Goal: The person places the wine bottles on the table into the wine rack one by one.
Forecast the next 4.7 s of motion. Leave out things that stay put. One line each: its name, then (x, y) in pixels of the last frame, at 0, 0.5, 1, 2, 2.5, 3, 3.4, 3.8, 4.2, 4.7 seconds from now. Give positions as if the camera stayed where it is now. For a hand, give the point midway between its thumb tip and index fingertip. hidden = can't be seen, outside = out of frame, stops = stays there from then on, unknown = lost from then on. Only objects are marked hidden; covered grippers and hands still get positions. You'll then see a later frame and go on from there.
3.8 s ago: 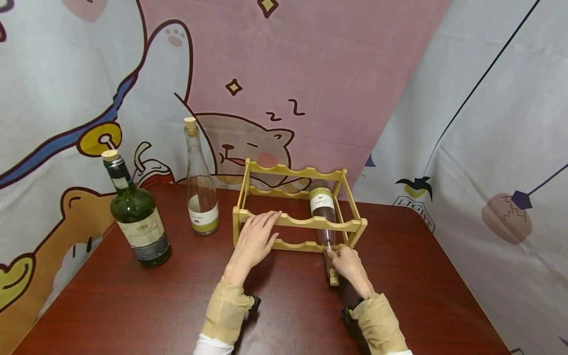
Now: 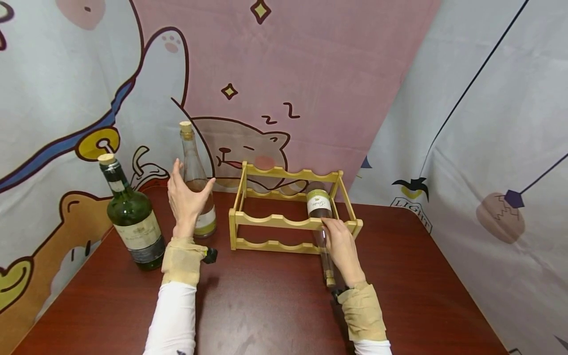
clear wine bottle with white label and cork: (197, 185) (197, 186) (197, 186) (202, 189) (204, 190) (204, 190) (210, 192) (225, 195) (235, 202) (245, 210)
left hand: (198, 169) (201, 175) (201, 177) (205, 181) (207, 182) (207, 184) (216, 188) (227, 196) (236, 205) (246, 212)

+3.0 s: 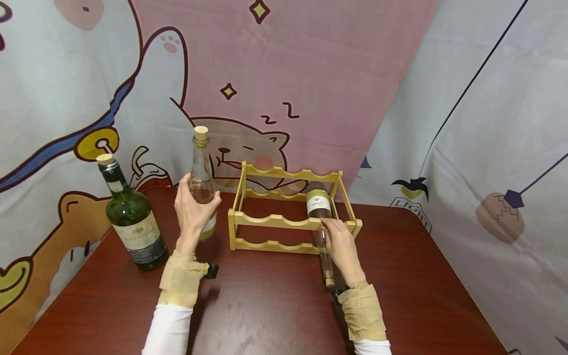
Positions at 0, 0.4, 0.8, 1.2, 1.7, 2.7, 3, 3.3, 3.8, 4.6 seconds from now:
clear wine bottle with white label and cork: (202, 190) (209, 192) (224, 195) (234, 203) (245, 211) (272, 228) (277, 231) (281, 236) (284, 240) (287, 243)
left hand: (206, 184) (215, 188) (226, 196) (235, 205) (245, 212) (275, 229) (280, 234) (283, 236) (287, 240) (291, 243)

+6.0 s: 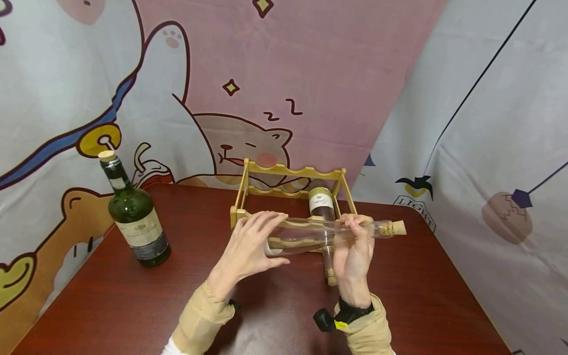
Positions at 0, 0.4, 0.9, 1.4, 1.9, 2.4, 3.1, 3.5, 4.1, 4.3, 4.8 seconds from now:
clear wine bottle with white label and cork: (309, 236) (312, 236) (311, 235) (306, 233) (298, 227) (292, 226) (297, 233) (302, 240) (305, 243) stops
left hand: (290, 240) (286, 239) (282, 237) (278, 235) (269, 232) (265, 230) (270, 233) (276, 236) (280, 235) stops
right hand: (357, 223) (361, 222) (359, 222) (355, 219) (338, 222) (331, 240) (337, 237) (339, 241) (342, 253) (344, 256) (346, 257)

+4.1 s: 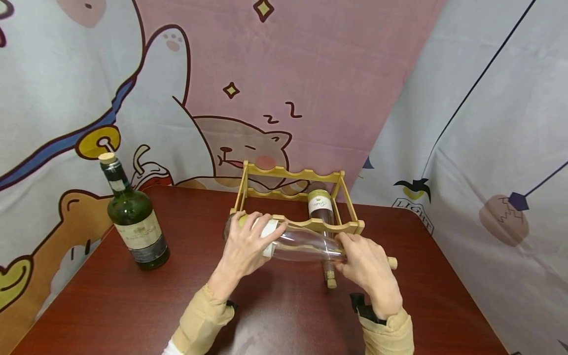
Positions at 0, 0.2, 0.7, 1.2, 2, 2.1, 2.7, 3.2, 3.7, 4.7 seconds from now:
clear wine bottle with white label and cork: (305, 246) (306, 245) (305, 245) (311, 246) (325, 263) (327, 265) (336, 269) (338, 275) (338, 276) (325, 273)
left hand: (280, 237) (281, 237) (281, 237) (284, 242) (279, 231) (274, 227) (268, 223) stops
right hand: (341, 255) (344, 258) (345, 259) (350, 258) (369, 276) (371, 279) (376, 293) (379, 304) (380, 311) (353, 309)

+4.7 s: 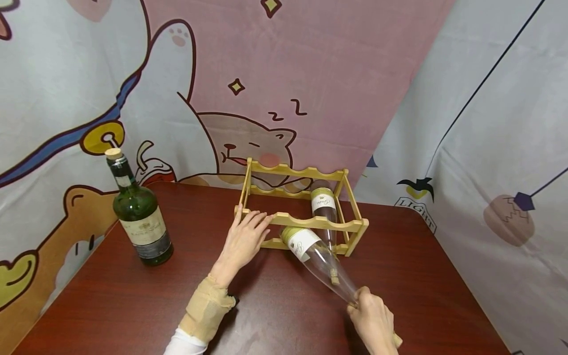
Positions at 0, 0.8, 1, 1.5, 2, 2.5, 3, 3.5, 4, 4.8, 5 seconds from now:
clear wine bottle with white label and cork: (329, 271) (317, 262) (314, 261) (306, 253) (302, 247) (298, 241) (299, 233) (304, 226) (304, 225) (300, 224) (299, 223)
right hand: (357, 307) (339, 296) (334, 295) (320, 286) (313, 278) (308, 268) (306, 261) (309, 253) (308, 251) (305, 246) (305, 245)

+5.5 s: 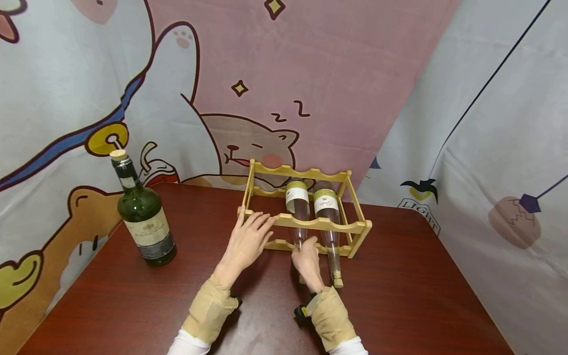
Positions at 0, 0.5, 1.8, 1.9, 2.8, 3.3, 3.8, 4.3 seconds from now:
right hand: (306, 245) (302, 247) (300, 256) (300, 256) (300, 256) (301, 257) (300, 258) (307, 250)

